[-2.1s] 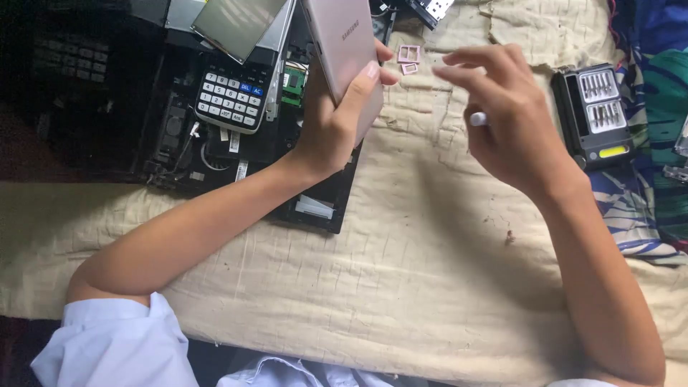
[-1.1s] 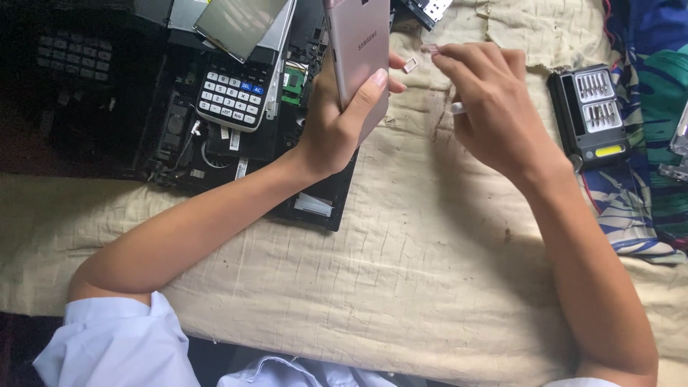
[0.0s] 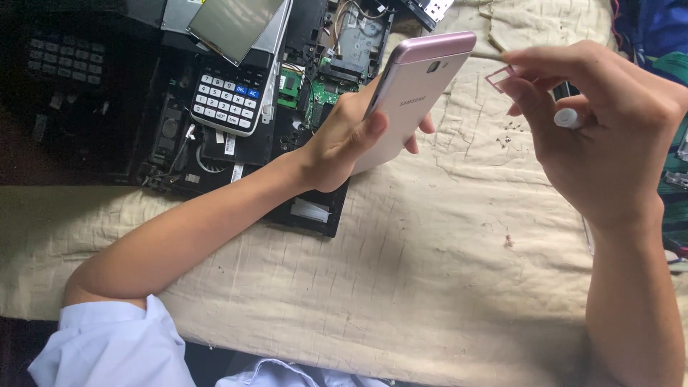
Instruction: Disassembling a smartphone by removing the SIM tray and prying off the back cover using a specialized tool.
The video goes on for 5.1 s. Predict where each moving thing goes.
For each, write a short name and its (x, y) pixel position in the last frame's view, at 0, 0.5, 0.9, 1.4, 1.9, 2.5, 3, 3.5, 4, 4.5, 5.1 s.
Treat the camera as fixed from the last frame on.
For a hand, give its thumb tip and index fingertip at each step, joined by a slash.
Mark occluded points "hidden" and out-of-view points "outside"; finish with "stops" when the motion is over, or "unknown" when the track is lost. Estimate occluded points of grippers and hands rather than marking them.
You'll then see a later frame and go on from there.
larger pink two-slot SIM tray: (501, 78) (497, 86) (502, 82) (492, 87) (488, 89) (491, 88) (480, 99) (474, 103) (475, 100) (465, 98) (490, 86)
white-handled precision screwdriver: (568, 118) (564, 123) (567, 123) (553, 122) (550, 122) (551, 123) (538, 119) (530, 125) (527, 126) (514, 126) (543, 120)
left hand: (387, 123)/(430, 65) (387, 124)/(433, 71) (391, 126)/(433, 73) (382, 117)/(436, 73) (381, 116)/(434, 73) (379, 118)/(435, 73) (385, 121)/(437, 72) (385, 116)/(439, 71) (394, 141)/(430, 85) (396, 136)/(423, 55) (409, 136)/(423, 70)
right hand: (506, 77)/(511, 55) (508, 84)/(514, 76) (499, 83)/(511, 71) (499, 92)/(507, 82) (495, 93)/(506, 87) (488, 97)/(502, 68) (486, 98)/(497, 94) (479, 108)/(492, 97) (473, 111)/(489, 79) (469, 115)/(477, 90) (492, 107)/(506, 80)

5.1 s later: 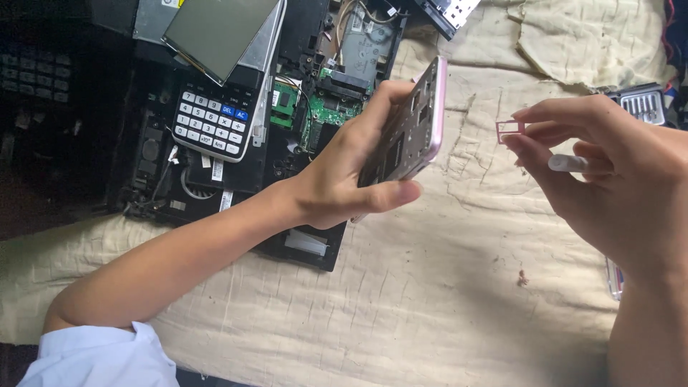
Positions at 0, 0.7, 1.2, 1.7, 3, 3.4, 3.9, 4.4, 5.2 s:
pink Samsung smartphone: (406, 134) (415, 142) (423, 144) (414, 133) (411, 135) (411, 133) (409, 133) (412, 136) (414, 136)
larger pink two-slot SIM tray: (510, 130) (480, 163) (481, 172) (446, 178) (444, 184) (439, 187) (441, 187) stops
white-handled precision screwdriver: (570, 163) (548, 193) (542, 205) (509, 204) (503, 206) (493, 205) (496, 206) (492, 204) (498, 202)
left hand: (410, 191)/(432, 106) (421, 203)/(433, 97) (423, 211)/(434, 99) (433, 197)/(420, 89) (425, 162)/(413, 99) (423, 154)/(412, 97) (419, 154)/(410, 96) (421, 155)/(411, 100) (425, 160)/(412, 102)
right hand: (511, 140)/(530, 113) (488, 167)/(504, 150) (481, 176)/(500, 163) (453, 183)/(472, 167) (451, 186)/(473, 183) (441, 188)/(462, 186) (446, 184)/(466, 184) (445, 187)/(462, 186) (447, 185)/(469, 185)

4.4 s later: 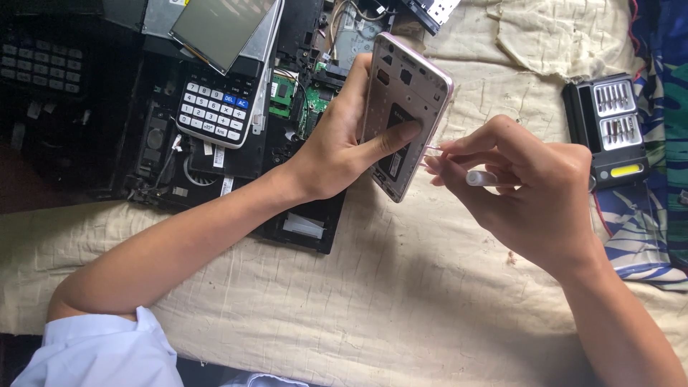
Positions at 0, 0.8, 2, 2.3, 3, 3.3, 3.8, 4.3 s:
pink Samsung smartphone: (406, 116) (408, 116) (439, 143) (438, 152) (440, 156) (440, 156) (454, 175) (459, 190)
larger pink two-slot SIM tray: (433, 155) (437, 153) (499, 169) (499, 169) (499, 169) (440, 211) (584, 154) (566, 161)
white-handled precision screwdriver: (482, 178) (487, 176) (575, 148) (530, 164) (461, 189) (455, 198) (655, 160) (636, 171)
left hand: (415, 133)/(404, 81) (419, 139)/(405, 83) (420, 160)/(438, 109) (420, 168)/(435, 141) (418, 172)/(438, 150) (420, 172)/(440, 151) (422, 187)/(448, 171) (406, 184)/(437, 176)
right hand: (437, 166)/(453, 162) (439, 164)/(460, 162) (512, 135)/(520, 110) (521, 168)/(498, 144) (462, 206)/(460, 210) (457, 218)/(461, 209) (592, 149)/(589, 140) (573, 158)/(577, 147)

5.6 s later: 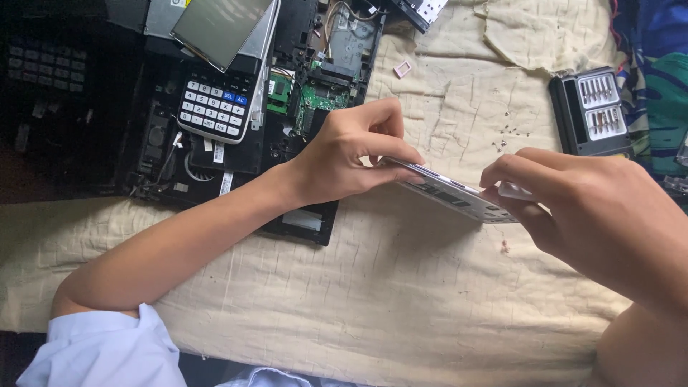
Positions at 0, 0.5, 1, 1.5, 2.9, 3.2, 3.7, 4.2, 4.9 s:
pink Samsung smartphone: (449, 193) (451, 195) (448, 187) (454, 186) (421, 180) (417, 178) (396, 166) (404, 171) (406, 175)
white-handled precision screwdriver: (516, 191) (508, 181) (510, 193) (514, 191) hidden hidden hidden (423, 197) (417, 207)
left hand: (414, 175)/(422, 167) (414, 177)/(422, 170) (416, 167)/(421, 157) (414, 163)/(420, 154) (412, 179)/(418, 171) (410, 181)/(420, 170) (398, 173)/(409, 169) (406, 177)/(411, 172) (405, 182)/(410, 177)
right hand: (518, 210)/(499, 192) (505, 201)/(491, 173) (516, 211)/(488, 177) (522, 214)/(500, 179) (451, 190)/(430, 171) (454, 185)/(415, 150) (441, 185)/(407, 156) (442, 188)/(425, 174) (441, 201)/(421, 170)

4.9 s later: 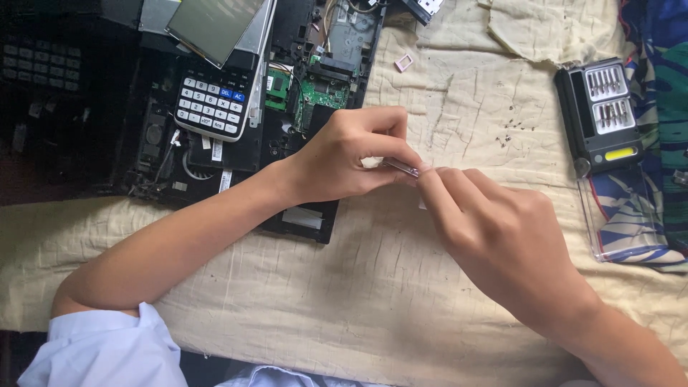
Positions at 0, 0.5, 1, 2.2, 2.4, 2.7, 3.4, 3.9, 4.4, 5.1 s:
pink Samsung smartphone: (412, 171) (415, 171) (415, 169) (416, 172) (416, 170) (418, 171) (430, 179) (416, 172) (413, 170) (408, 164)
white-handled precision screwdriver: (424, 203) (425, 210) (428, 206) (434, 204) (433, 204) (433, 203) (457, 185) (435, 201) (427, 204) (420, 204)
right hand: (447, 198)/(428, 165) (453, 200)/(437, 173) (458, 192)/(436, 166) (452, 190)/(429, 163) (455, 191)/(428, 161) (466, 200)/(431, 161) (453, 183)/(435, 167) (457, 195)/(430, 164) (451, 193)/(427, 164) (442, 184)/(425, 159)

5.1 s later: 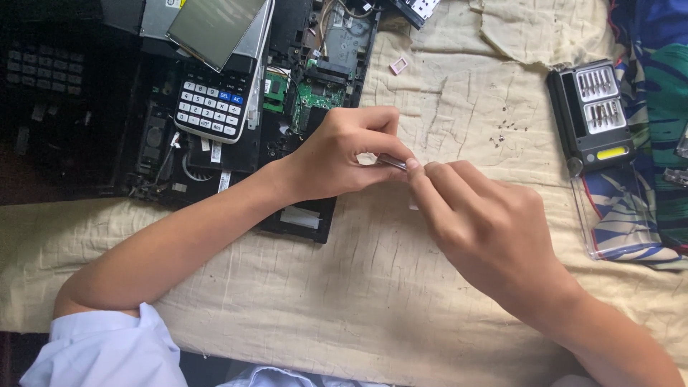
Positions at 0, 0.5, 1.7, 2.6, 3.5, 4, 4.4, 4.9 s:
pink Samsung smartphone: (402, 166) (405, 169) (401, 172) (403, 173) (406, 173) (404, 171) (410, 170) (426, 177)
white-handled precision screwdriver: (414, 204) (418, 200) (414, 210) (421, 200) (424, 196) (420, 193) (434, 194) (457, 200)
left hand: (404, 174)/(408, 168) (407, 181)/(411, 169) (411, 180)/(412, 164) (410, 182)/(411, 166) (410, 183)/(408, 169) (405, 177)/(408, 164) (412, 178)/(414, 164) (419, 168)/(430, 162)
right hand: (436, 185)/(418, 161) (438, 187)/(417, 160) (440, 193)/(418, 166) (445, 194)/(412, 161) (447, 199)/(428, 179) (445, 197)/(412, 151) (444, 194)/(429, 169) (473, 199)/(433, 158)

